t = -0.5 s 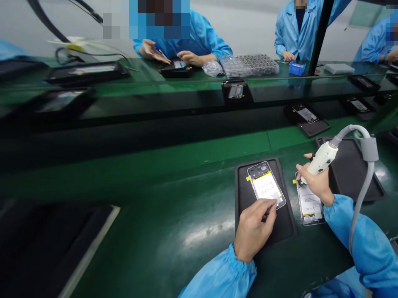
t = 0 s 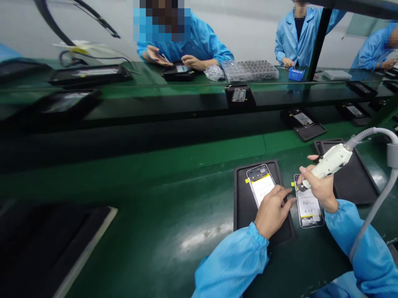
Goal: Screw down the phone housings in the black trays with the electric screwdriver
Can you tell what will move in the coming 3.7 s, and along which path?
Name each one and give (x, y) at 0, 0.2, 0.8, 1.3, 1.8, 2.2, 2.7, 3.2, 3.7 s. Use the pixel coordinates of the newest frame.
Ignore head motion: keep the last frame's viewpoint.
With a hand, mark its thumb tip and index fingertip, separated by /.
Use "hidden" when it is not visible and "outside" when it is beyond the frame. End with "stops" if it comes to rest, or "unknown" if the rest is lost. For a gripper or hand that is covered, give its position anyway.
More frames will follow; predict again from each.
white electric screwdriver: (330, 163) (331, 164) (332, 165) (316, 156) (312, 157) (311, 158) (309, 157) (379, 179) (394, 199)
left hand: (293, 199)/(294, 192) (296, 197)/(299, 193) (295, 196)/(296, 199) (296, 206)/(294, 203) (296, 206)/(294, 202) (285, 175)/(287, 173) (318, 160)/(310, 141) (289, 157)/(279, 143) (323, 202)/(303, 176)
right hand: (301, 167)/(311, 155) (300, 170)/(310, 157) (299, 172)/(308, 158) (293, 162)/(300, 152) (291, 163)/(297, 154) (290, 165)/(294, 159) (291, 165)/(290, 159) (344, 170)/(348, 150) (395, 190)/(386, 178)

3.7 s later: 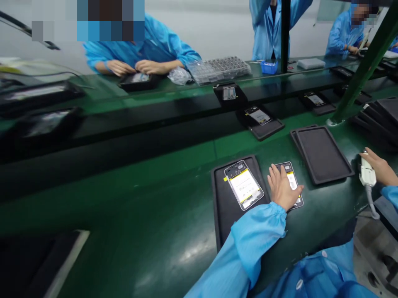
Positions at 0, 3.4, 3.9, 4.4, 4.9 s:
white electric screwdriver: (368, 172) hidden (343, 169) outside (372, 182)

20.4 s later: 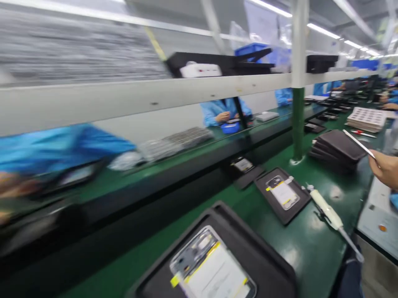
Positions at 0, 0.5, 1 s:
open-backed phone with yellow tab: (359, 145) (270, 205) (260, 251)
right hand: (365, 160)/(363, 158) (278, 217)/(268, 208) (271, 271)/(261, 261)

